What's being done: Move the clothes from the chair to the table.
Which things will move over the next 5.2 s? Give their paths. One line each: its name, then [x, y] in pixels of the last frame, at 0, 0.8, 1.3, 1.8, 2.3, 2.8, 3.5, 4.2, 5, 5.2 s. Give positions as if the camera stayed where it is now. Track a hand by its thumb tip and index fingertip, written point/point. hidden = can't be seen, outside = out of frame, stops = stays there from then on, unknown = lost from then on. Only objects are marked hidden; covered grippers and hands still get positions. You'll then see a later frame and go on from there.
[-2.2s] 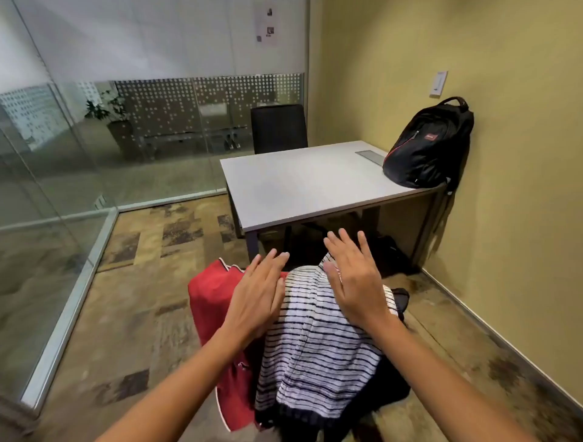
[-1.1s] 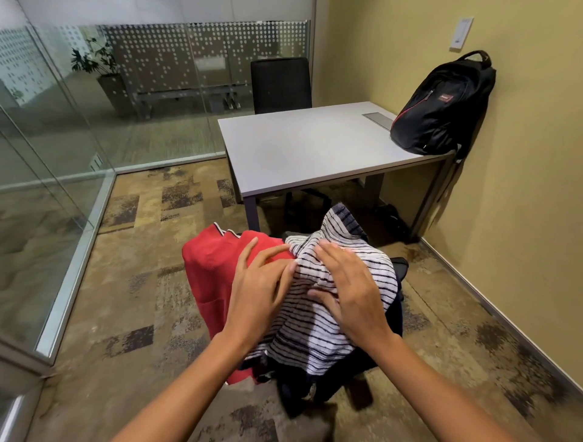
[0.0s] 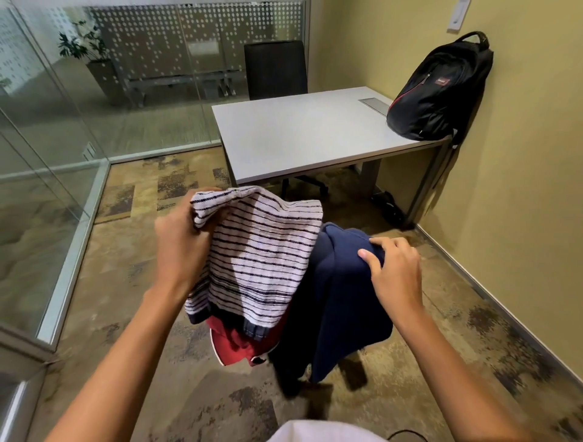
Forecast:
black and white striped shorts: [258, 255] [286, 277] [282, 285] [271, 284] [273, 286] [282, 287] [275, 312] [287, 325] [287, 330] [285, 330]
red garment with white trim: [239, 342] [239, 342] [239, 342] [213, 250] [220, 247] [202, 260] [211, 264] [227, 262] [223, 265] [222, 263]
navy blue hoodie: [342, 296] [329, 330] [327, 334] [319, 342] [311, 350] [297, 360] [317, 336] [328, 331] [320, 335] [321, 332]
left hand: [220, 210]/[215, 194] [306, 244]/[298, 231] [308, 283]/[310, 248] [224, 239]/[196, 225] [227, 235]/[222, 235] [279, 194]/[283, 198] [281, 272]/[279, 240] [284, 298]/[285, 263] [281, 306]/[283, 268] [280, 305]/[283, 271]
right hand: [362, 248]/[374, 239] [308, 259]/[322, 221] [335, 268]/[321, 238] [328, 259]/[320, 245] [324, 261]/[320, 251] [328, 246]/[317, 219] [295, 264]/[278, 212] [315, 273]/[293, 242] [310, 242]/[331, 224] [290, 243]/[332, 217]

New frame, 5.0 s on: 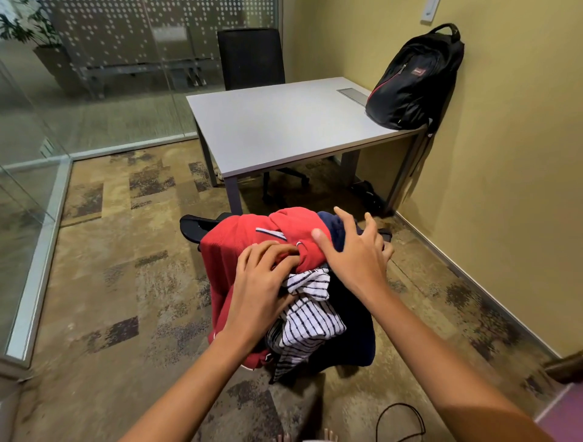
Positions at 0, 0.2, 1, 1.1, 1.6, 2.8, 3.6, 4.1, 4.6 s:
black and white striped shorts: [307, 319] [303, 319] [309, 323] [333, 320] [482, 258] [470, 106] [411, 40] [356, 67] [312, 89]
red garment with white trim: [232, 260] [231, 257] [260, 241] [286, 231] [460, 179] [465, 71] [393, 14] [338, 47] [296, 73]
navy blue hoodie: [351, 319] [351, 319] [365, 332] [384, 335] [515, 303] [485, 140] [412, 66] [361, 80] [319, 91]
left hand: [295, 296]/[297, 258] [292, 295]/[295, 261] [302, 274]/[316, 252] [327, 263]/[342, 244] [476, 208]/[489, 190] [455, 102]/[466, 79] [386, 25]/[395, 7] unknown
right hand: [320, 231]/[337, 213] [299, 233]/[337, 206] [334, 253]/[333, 233] [360, 244]/[361, 223] [520, 195]/[530, 177] [490, 71]/[479, 77] [414, 1]/[404, 3] unknown

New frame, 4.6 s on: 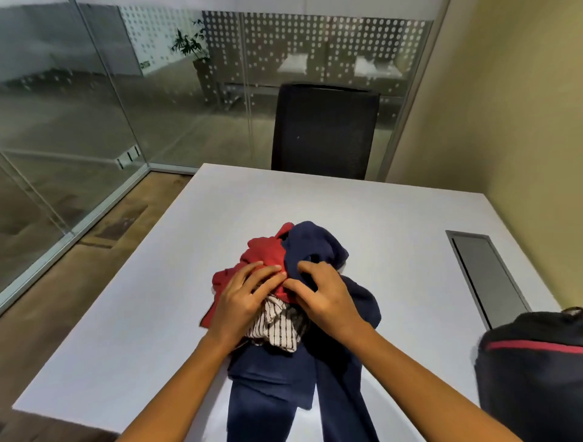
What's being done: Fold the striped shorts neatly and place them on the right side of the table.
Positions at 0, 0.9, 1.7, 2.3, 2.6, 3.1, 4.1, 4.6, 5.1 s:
black and white striped shorts: [276, 324] [269, 345] [205, 276] [191, 249] [176, 242] [178, 234] [187, 232] [195, 251] [258, 253]
red garment with white trim: [251, 264] [248, 271] [183, 229] [173, 217] stops
navy blue hoodie: [319, 310] [315, 287] [243, 231] [230, 225] stops
left hand: [258, 291]/[281, 266] [275, 339]/[280, 294] [207, 268]/[210, 234] [195, 247]/[194, 218] [186, 252]/[177, 251] [186, 245]/[185, 244] [158, 234]/[164, 228] [177, 247]/[189, 241] [226, 267]/[227, 252]
right hand: [288, 285]/[293, 275] [291, 327]/[296, 292] [222, 257]/[226, 233] [218, 243]/[217, 222] [229, 271]/[224, 252] [227, 267]/[224, 248] [208, 223]/[207, 223] [196, 254]/[195, 245] [289, 235]/[285, 230]

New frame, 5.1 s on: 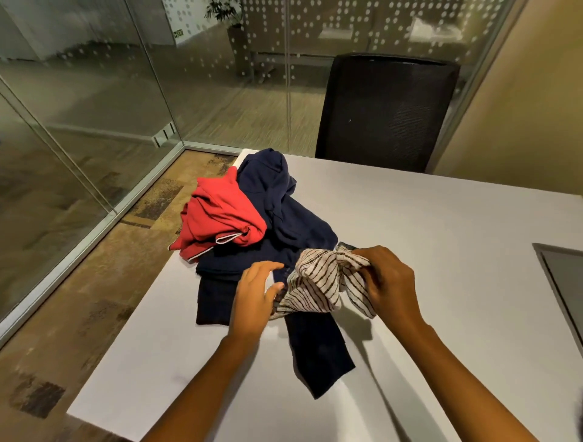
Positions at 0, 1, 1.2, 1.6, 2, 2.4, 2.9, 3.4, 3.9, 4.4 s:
black and white striped shorts: [323, 278] [416, 326] [415, 329] [434, 344] [413, 319] [417, 280] [463, 221] [497, 216] [429, 316] [418, 323]
left hand: [282, 286]/[283, 268] [282, 353]/[275, 336] [330, 337]/[330, 329] [444, 332]/[447, 328] [382, 237]/[385, 239] [342, 189]/[346, 189] [371, 104]/[379, 103] [366, 158]/[374, 157] [316, 303]/[322, 307] [317, 329]/[321, 335]
right hand: [367, 264]/[358, 254] [448, 381]/[451, 351] [447, 372]/[444, 356] [451, 347]/[455, 341] [473, 320]/[469, 307] [521, 271]/[514, 259] outside outside [576, 395]/[577, 394] [500, 420]/[507, 389]

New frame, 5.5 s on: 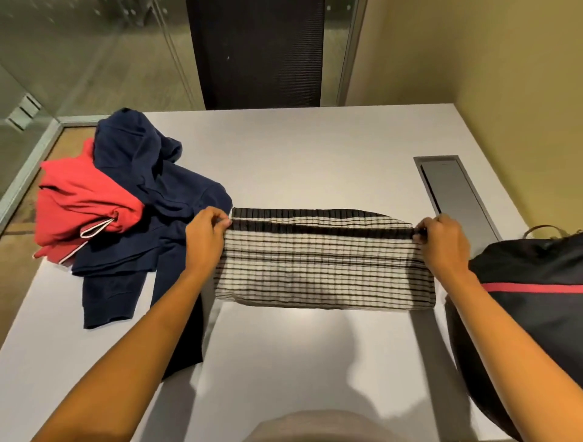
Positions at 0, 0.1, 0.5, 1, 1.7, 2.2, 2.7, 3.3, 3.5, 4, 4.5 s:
black and white striped shorts: [323, 260] [321, 255] [320, 249] [320, 252] [323, 251] [326, 251] [326, 250] [326, 264] [325, 266] [326, 266] [327, 274]
left hand: [225, 219]/[226, 222] [228, 207]/[228, 210] [237, 206]/[240, 205] [237, 219]/[246, 209] [228, 219]/[235, 212] [233, 212]/[237, 216] [225, 238]/[232, 220] [225, 292]/[232, 275] [227, 291]/[231, 279] [219, 275]/[221, 263] [225, 296]/[229, 289]
right hand: [423, 237]/[428, 233] [417, 226]/[421, 222] [405, 219]/[394, 204] [353, 226]/[352, 215] [396, 209]/[394, 207] [414, 215]/[406, 210] [430, 238]/[427, 228] [433, 295]/[426, 279] [430, 299]/[423, 282] [436, 289]/[435, 268] [429, 314]/[427, 297]

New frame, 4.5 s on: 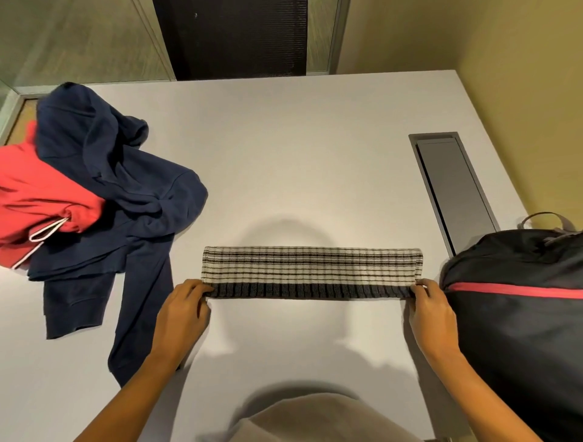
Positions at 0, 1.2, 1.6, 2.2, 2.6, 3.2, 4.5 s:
black and white striped shorts: [312, 272] [310, 270] [310, 270] [310, 270] [306, 278] [270, 300] [231, 294]
left hand: [201, 299]/[206, 291] [238, 269]/[224, 243] [236, 268]/[222, 242] [236, 268]/[221, 241] [233, 288]/[218, 262] [190, 306]/[179, 280] [188, 300]/[184, 295]
right hand: [419, 311]/[418, 293] [367, 272]/[386, 247] [282, 279]/[293, 249] [373, 266]/[393, 243] [393, 270]/[414, 252] [356, 260]/[369, 245] [270, 312]/[285, 278]

